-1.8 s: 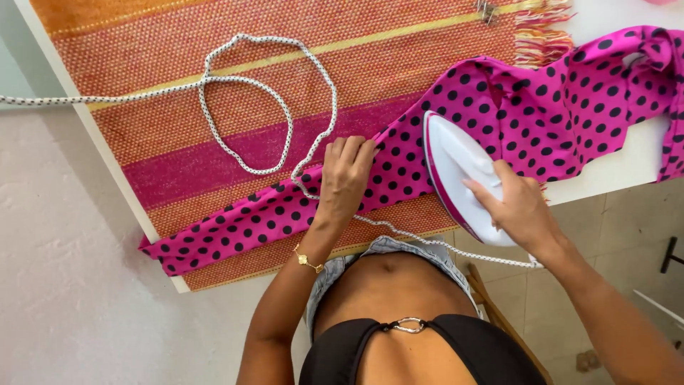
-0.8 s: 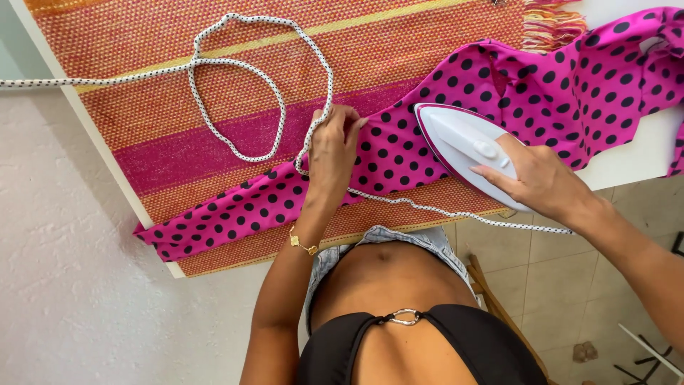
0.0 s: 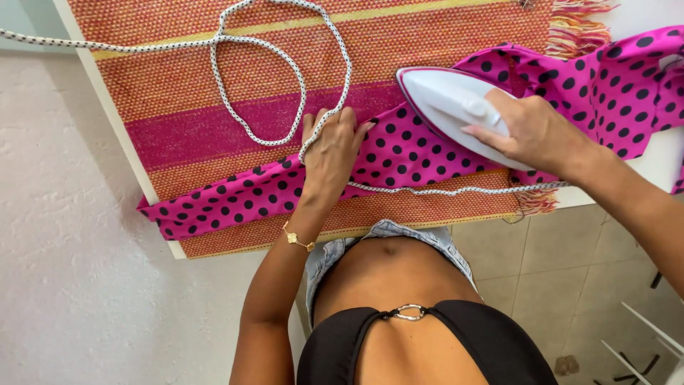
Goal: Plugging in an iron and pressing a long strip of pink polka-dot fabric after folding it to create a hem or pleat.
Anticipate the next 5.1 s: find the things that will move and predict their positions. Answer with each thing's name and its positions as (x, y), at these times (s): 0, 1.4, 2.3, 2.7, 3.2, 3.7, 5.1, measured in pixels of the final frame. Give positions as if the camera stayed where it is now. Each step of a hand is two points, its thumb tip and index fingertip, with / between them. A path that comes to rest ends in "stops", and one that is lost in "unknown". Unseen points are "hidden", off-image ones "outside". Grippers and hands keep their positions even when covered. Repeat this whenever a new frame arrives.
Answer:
white and pink iron: (466, 115) (403, 130) outside hidden hidden hidden hidden
pink polka-dot garment: (411, 148) (374, 166) (409, 141) (383, 148) (383, 148) (383, 143) (400, 136)
left hand: (371, 127)/(351, 129) (297, 168)/(279, 166) (309, 102)/(302, 64) (347, 143)/(341, 127) (326, 154)/(330, 146) (342, 175)/(334, 147) (339, 181)/(329, 147)
right hand: (469, 138)/(482, 112) (422, 159)/(427, 133) outside (369, 137)/(360, 119) (350, 140)/(344, 137) (351, 157)/(341, 139) (416, 121)/(429, 73)

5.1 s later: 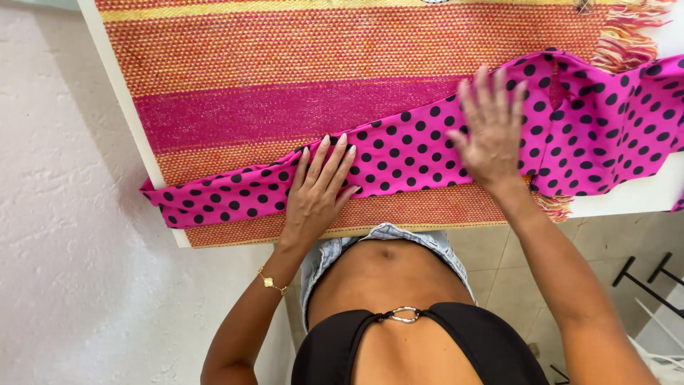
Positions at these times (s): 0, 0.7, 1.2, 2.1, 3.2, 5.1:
pink polka-dot garment: (430, 144) (487, 141) (537, 151) (569, 169) (580, 173) (556, 252)
left hand: (359, 184)/(354, 149) (402, 193)/(419, 178) (461, 173)/(456, 173) (497, 188)/(499, 185) (493, 191)/(489, 189) (508, 194)/(523, 175)
right hand: (444, 129)/(463, 80) (500, 179)/(510, 159) (534, 172)/(540, 169) (511, 177)/(511, 175) (513, 192)/(517, 184) outside

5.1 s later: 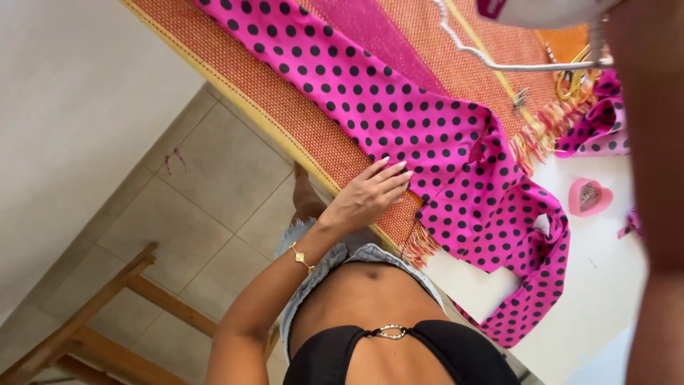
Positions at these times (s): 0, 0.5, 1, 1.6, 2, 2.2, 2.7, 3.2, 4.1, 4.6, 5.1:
white and pink iron: (545, 11) (634, 112) (433, 164) (433, 161) (440, 161) (445, 151) (446, 144) (455, 131) (423, 174) (429, 168) (432, 163)
pink polka-dot garment: (417, 134) (417, 134) (417, 134) (388, 120) (396, 122) (388, 135) (403, 144) (413, 146) (432, 138) (423, 134) (421, 132)
white braided iron cord: (470, 51) outside (499, 105) stops
left hand: (389, 196)/(411, 182) outside outside (345, 118)/(335, 117) (358, 117)/(346, 129) (362, 112)/(338, 133) (380, 156)/(380, 149) (385, 153)/(387, 145) (351, 149)/(357, 145) (344, 129)/(333, 124) (358, 120)/(338, 138)
right hand: (639, 8)/(624, 30) outside (430, 171)/(433, 151) (429, 165)/(447, 164) (436, 165)/(454, 166) (441, 153)/(458, 152) (443, 145)/(461, 148) (450, 130)/(467, 135) (423, 191)/(440, 184) (430, 177)/(435, 158) (430, 171)/(441, 158)

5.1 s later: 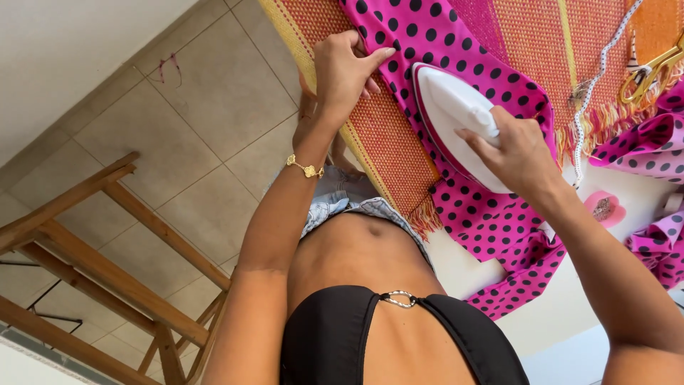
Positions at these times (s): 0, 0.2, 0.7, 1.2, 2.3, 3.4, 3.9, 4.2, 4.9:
white and pink iron: (464, 126) (448, 131) (442, 122) (441, 123) (414, 99) (453, 104) (414, 115) (411, 90) (407, 59)
pink polka-dot garment: (476, 80) (472, 86) (471, 83) (472, 82) (456, 68) (474, 76) (463, 76) (461, 59) (449, 34)
left hand: (397, 51)/(368, 68) (395, 55)/(369, 67) (387, 54)/(368, 69) (381, 46)/(371, 52) (353, 5)/(349, 16) outside outside outside outside
right hand: (461, 134)/(475, 123) (449, 153)/(460, 134) (437, 134)/(458, 124) (438, 136)/(456, 116) (414, 119)/(434, 109) (452, 108)/(466, 110) (412, 125)/(427, 100) (406, 97)/(420, 76) (403, 67)/(423, 63)

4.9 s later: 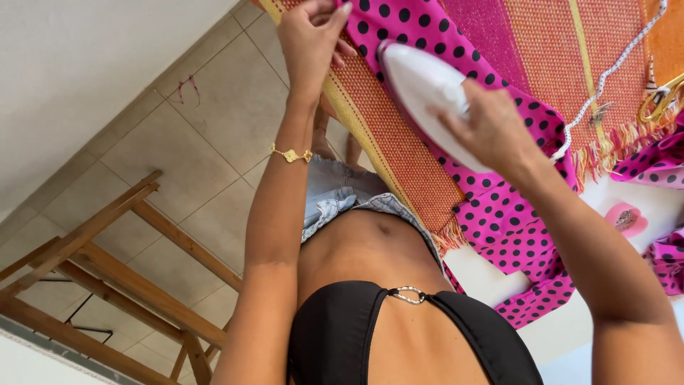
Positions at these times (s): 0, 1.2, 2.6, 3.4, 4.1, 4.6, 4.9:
white and pink iron: (436, 103) (405, 92) (420, 63) (383, 53) (374, 37) (375, 8) (393, 4)
pink polka-dot garment: (476, 80) (463, 72) (490, 88) (456, 53) (451, 40) (459, 61) (445, 113)
left hand: (351, 8)/(350, 8) outside/(337, 12) outside outside outside outside outside
right hand: (433, 111)/(450, 104) (406, 115)/(424, 103) (413, 67)/(438, 59) (379, 71)/(399, 65) (372, 54)/(393, 46) (368, 17)/(400, 12) (381, 4)/(409, 4)

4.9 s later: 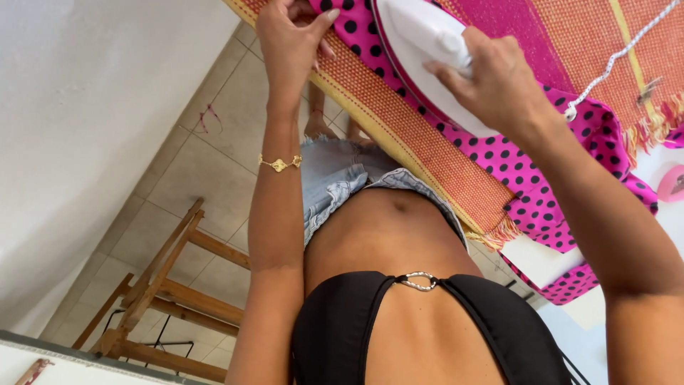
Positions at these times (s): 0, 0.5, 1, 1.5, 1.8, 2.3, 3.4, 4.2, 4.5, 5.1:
white and pink iron: (436, 60) (473, 155) (528, 144) (483, 127) (524, 142) (521, 156) (374, 34) (511, 133) (532, 127) (540, 155)
pink polka-dot garment: (502, 150) (507, 108) (483, 106) (520, 110) (494, 117) (493, 103) (475, 77) (490, 85) (493, 101) (503, 102)
left hand: (338, 8)/(328, 1) (336, 11)/outside (345, 4)/(336, 19) (348, 6)/(330, 26) (342, 6)/(328, 25) outside outside (463, 1)/outside (473, 42)/(477, 26) (456, 61)/(476, 46)
right hand: (427, 66)/(450, 54) (470, 183)/(491, 174) (533, 149)/(536, 138) (463, 150)/(478, 138) (515, 155)/(530, 151) (504, 175)/(518, 165) (333, 49)/(367, 48) (505, 146)/(519, 131) (523, 153)/(538, 154) (529, 188)/(548, 178)

